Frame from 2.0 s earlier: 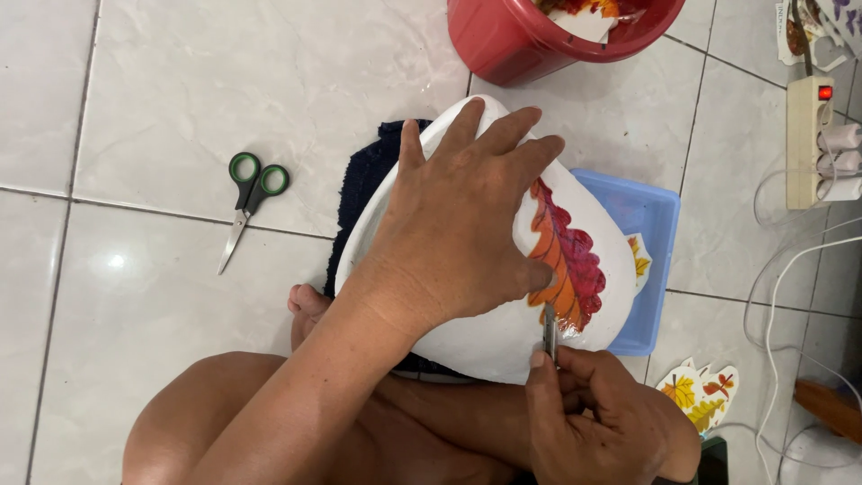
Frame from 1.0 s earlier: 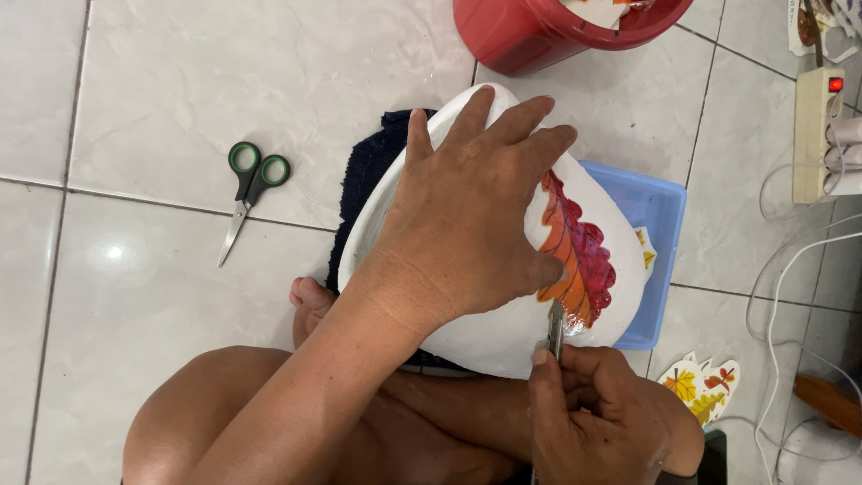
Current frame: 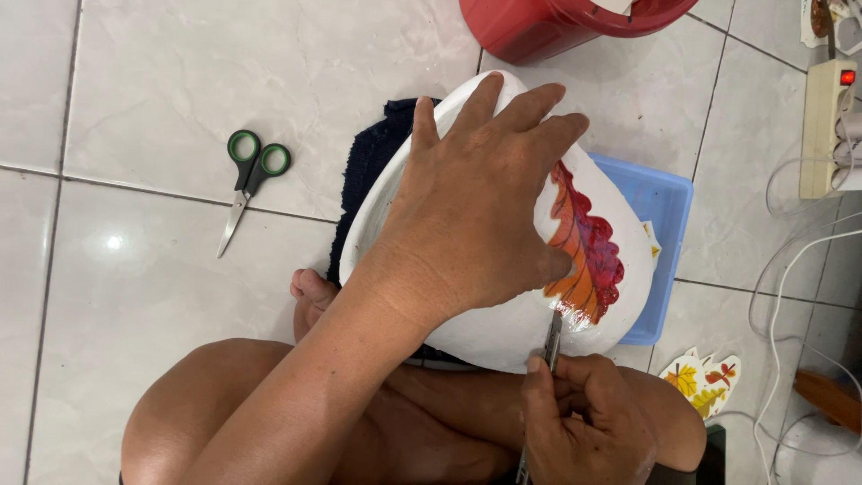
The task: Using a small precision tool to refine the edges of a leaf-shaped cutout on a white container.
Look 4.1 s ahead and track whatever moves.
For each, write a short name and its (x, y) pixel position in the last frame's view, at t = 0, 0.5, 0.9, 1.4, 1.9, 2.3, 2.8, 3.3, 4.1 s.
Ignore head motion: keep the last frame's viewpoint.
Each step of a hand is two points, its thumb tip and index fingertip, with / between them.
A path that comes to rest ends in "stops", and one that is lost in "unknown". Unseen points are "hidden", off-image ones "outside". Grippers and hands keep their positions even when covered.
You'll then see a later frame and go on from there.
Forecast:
metal craft knife: (552, 345) (566, 349) (576, 355) (590, 340) (601, 331) (605, 323) (613, 311) (613, 303) (624, 297)
left hand: (545, 265)/(570, 125) (550, 269)/(574, 124) (549, 269)/(575, 122) (555, 268)/(581, 120) (554, 267)/(584, 121) (554, 264)/(584, 119) (554, 268)/(584, 121) (558, 270)/(586, 123) (563, 274)/(589, 124)
right hand: (534, 366)/(545, 380) (557, 370)/(570, 374) (572, 367)/(582, 363) (604, 361)/(607, 347) (628, 354)/(623, 342) (642, 353)/(633, 330) (665, 338)/(646, 308) (671, 312)/(644, 292) (684, 311)/(656, 287)

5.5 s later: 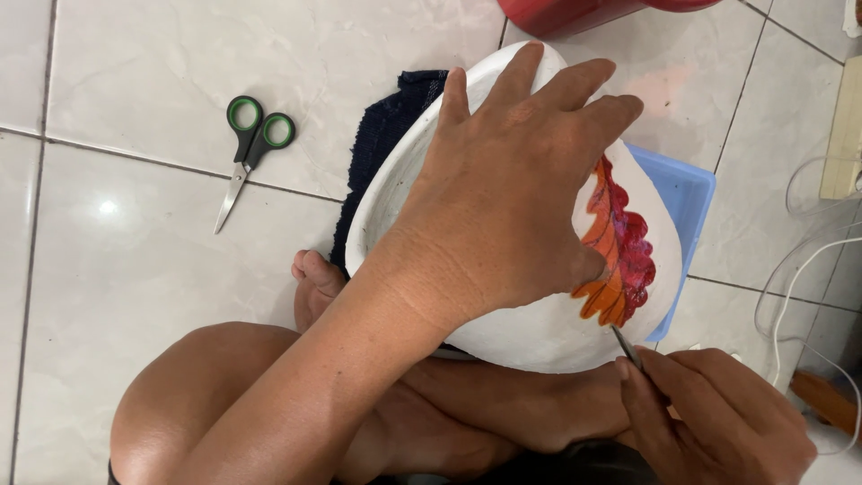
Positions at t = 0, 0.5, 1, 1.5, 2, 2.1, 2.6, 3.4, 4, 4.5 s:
metal craft knife: (629, 353) (623, 349) (621, 348) (620, 347) (605, 352) (601, 352) (608, 357) (631, 353) (632, 345) (625, 341)
left hand: (579, 272)/(626, 112) (580, 272)/(627, 110) (580, 275)/(627, 108) (582, 273)/(627, 105) (579, 272)/(621, 108) (577, 272)/(622, 109) (579, 269)/(623, 109) (588, 270)/(631, 110) (605, 296)/(669, 147) (582, 295)/(634, 222)
right hand: (633, 373)/(645, 363) (630, 369)/(640, 361) (628, 368)/(637, 359) (620, 370)/(632, 365) (596, 380)/(609, 392) (587, 383)/(601, 394) (602, 381)/(613, 390) (650, 378)/(656, 366) (649, 367)/(647, 346) (657, 378)/(650, 353)

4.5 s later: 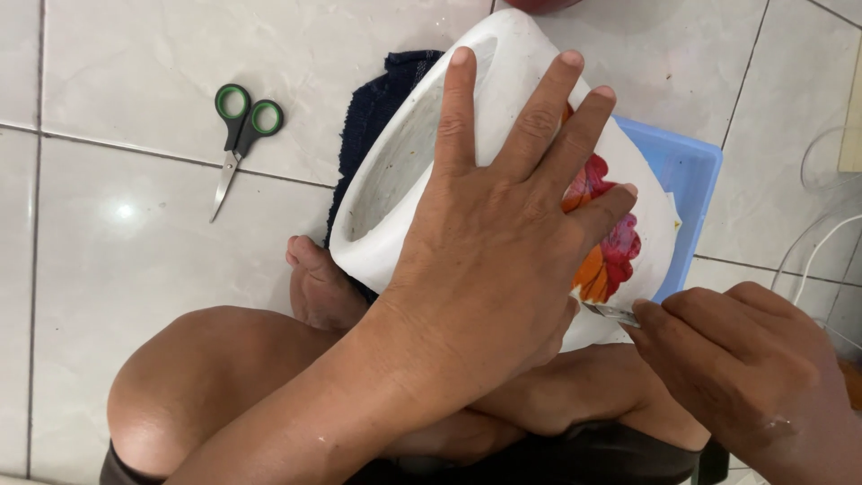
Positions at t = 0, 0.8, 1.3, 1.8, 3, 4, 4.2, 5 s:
metal craft knife: (617, 315) (619, 316) (626, 315) (628, 314) (641, 314) (620, 332) (623, 331) (649, 305)
right hand: (649, 352)/(641, 326) (665, 354)/(645, 322) (662, 349)/(658, 319) (663, 346)/(656, 315) (668, 338)/(667, 316) (632, 364)/(638, 355) (638, 362)/(644, 353) (695, 332)/(685, 308)

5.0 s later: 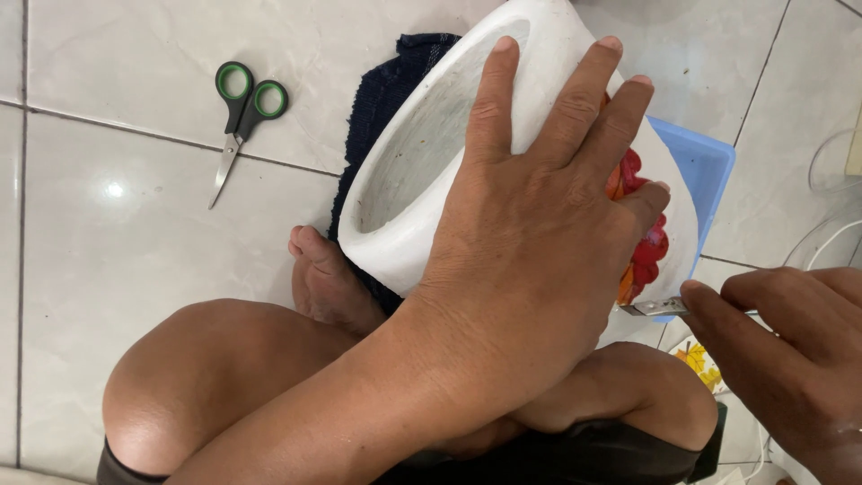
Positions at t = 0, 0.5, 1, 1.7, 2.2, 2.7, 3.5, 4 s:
white pot with leaf decal: (521, 176) (519, 178) (519, 179) (518, 182) (519, 182) (521, 183) (539, 190) (537, 190)
metal craft knife: (664, 307) (662, 311) (648, 325) (656, 338) (652, 333) (649, 334) (646, 339) (653, 326)
left hand: (605, 261)/(637, 190) (597, 255)/(636, 191) (595, 261)/(636, 191) (584, 271)/(641, 194) (592, 271)/(641, 196) (586, 266)/(640, 195) (592, 276)/(649, 195) (592, 271)/(649, 195)
right hand: (711, 335)/(702, 311) (698, 343)/(696, 315) (667, 353)/(669, 339) (658, 356)/(669, 346) (655, 347)/(662, 339) (655, 352)/(665, 345) (654, 357)/(660, 352) (676, 340)/(686, 328)

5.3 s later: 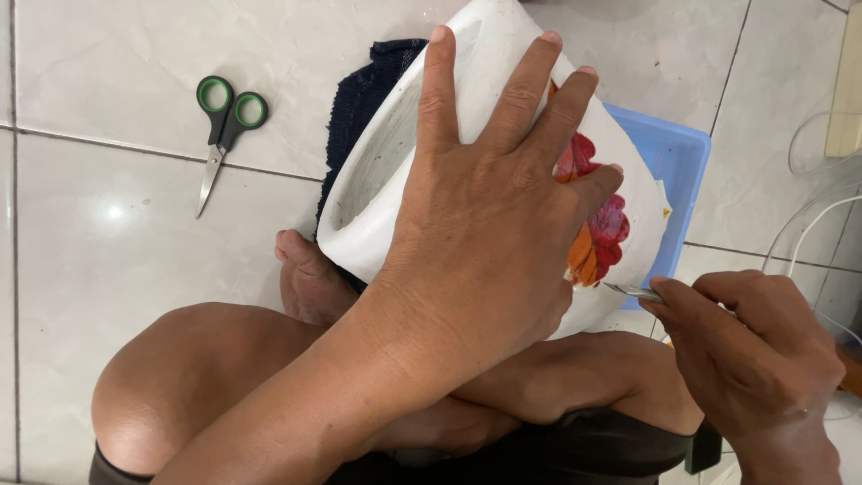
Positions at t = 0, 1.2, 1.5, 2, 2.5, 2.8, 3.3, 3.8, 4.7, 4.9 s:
white pot with leaf decal: (494, 174) (515, 191) (519, 188) (520, 186) (516, 188) (518, 188) (519, 188) (514, 185) stops
metal craft knife: (640, 294) (612, 309) (609, 310) (605, 319) (604, 314) (605, 317) (602, 314) (595, 329) (596, 326) (600, 337)
left hand: (548, 250)/(601, 174) (525, 295)/(629, 138) (530, 294)/(634, 131) (531, 290)/(634, 129) (534, 291)/(629, 132) (533, 288)/(631, 131) (526, 301)/(649, 135) (556, 297)/(632, 114) (586, 296)/(627, 94) (590, 305)/(626, 86)
right hand: (660, 299)/(666, 292) (622, 322)/(631, 311) (616, 327)/(625, 315) (611, 333)/(623, 321) (608, 330)/(617, 318) (609, 333)/(616, 319) (605, 330)/(612, 319) (595, 343)/(609, 340) stops

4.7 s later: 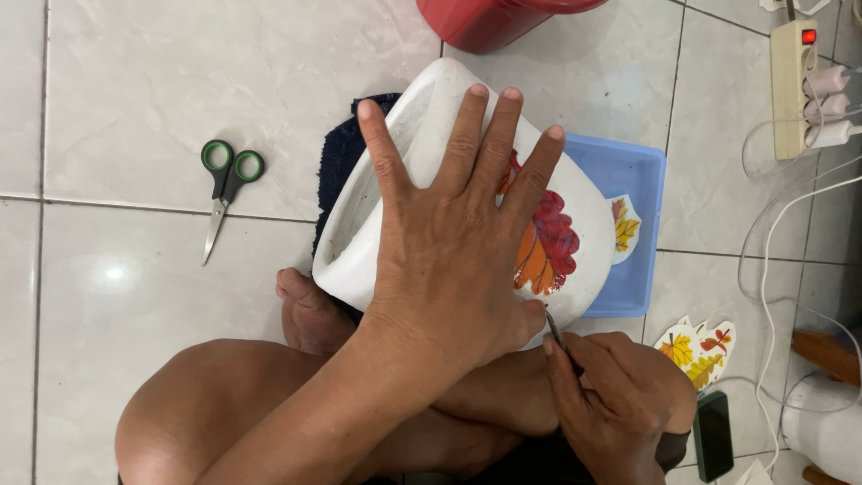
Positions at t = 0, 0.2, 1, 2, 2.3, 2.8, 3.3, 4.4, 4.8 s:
metal craft knife: (555, 333) (558, 343) (558, 341) (560, 338) (559, 333) (567, 327) (565, 329) (570, 317) (567, 315)
right hand: (555, 346)/(562, 342) (554, 344)/(563, 342) (553, 347)/(563, 350) (559, 352)/(567, 356) (561, 347)/(568, 348) (567, 347)/(577, 358) (566, 350)/(576, 356) (570, 337)/(581, 353) (563, 338)/(576, 355)

